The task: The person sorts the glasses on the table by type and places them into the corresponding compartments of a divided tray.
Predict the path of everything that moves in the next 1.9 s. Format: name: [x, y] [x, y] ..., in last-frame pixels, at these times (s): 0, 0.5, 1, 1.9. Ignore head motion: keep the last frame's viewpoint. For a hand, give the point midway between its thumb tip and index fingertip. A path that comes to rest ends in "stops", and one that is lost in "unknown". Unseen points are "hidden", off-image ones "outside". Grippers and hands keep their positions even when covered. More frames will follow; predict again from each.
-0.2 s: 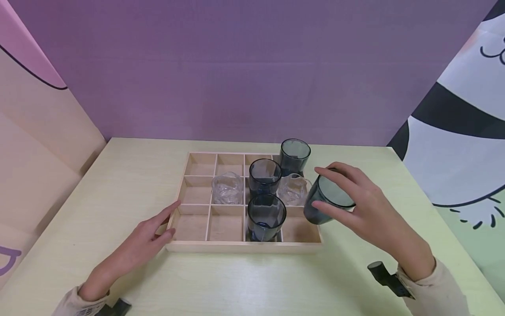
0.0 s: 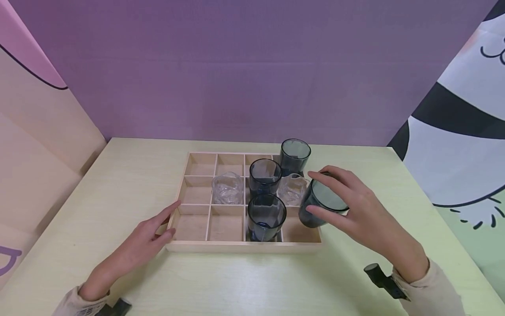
dark gray-blue glass tumbler: [322, 201] [309, 209] [304, 216] [304, 219]
right hand: [318, 192] [303, 200] [296, 208] [298, 209]

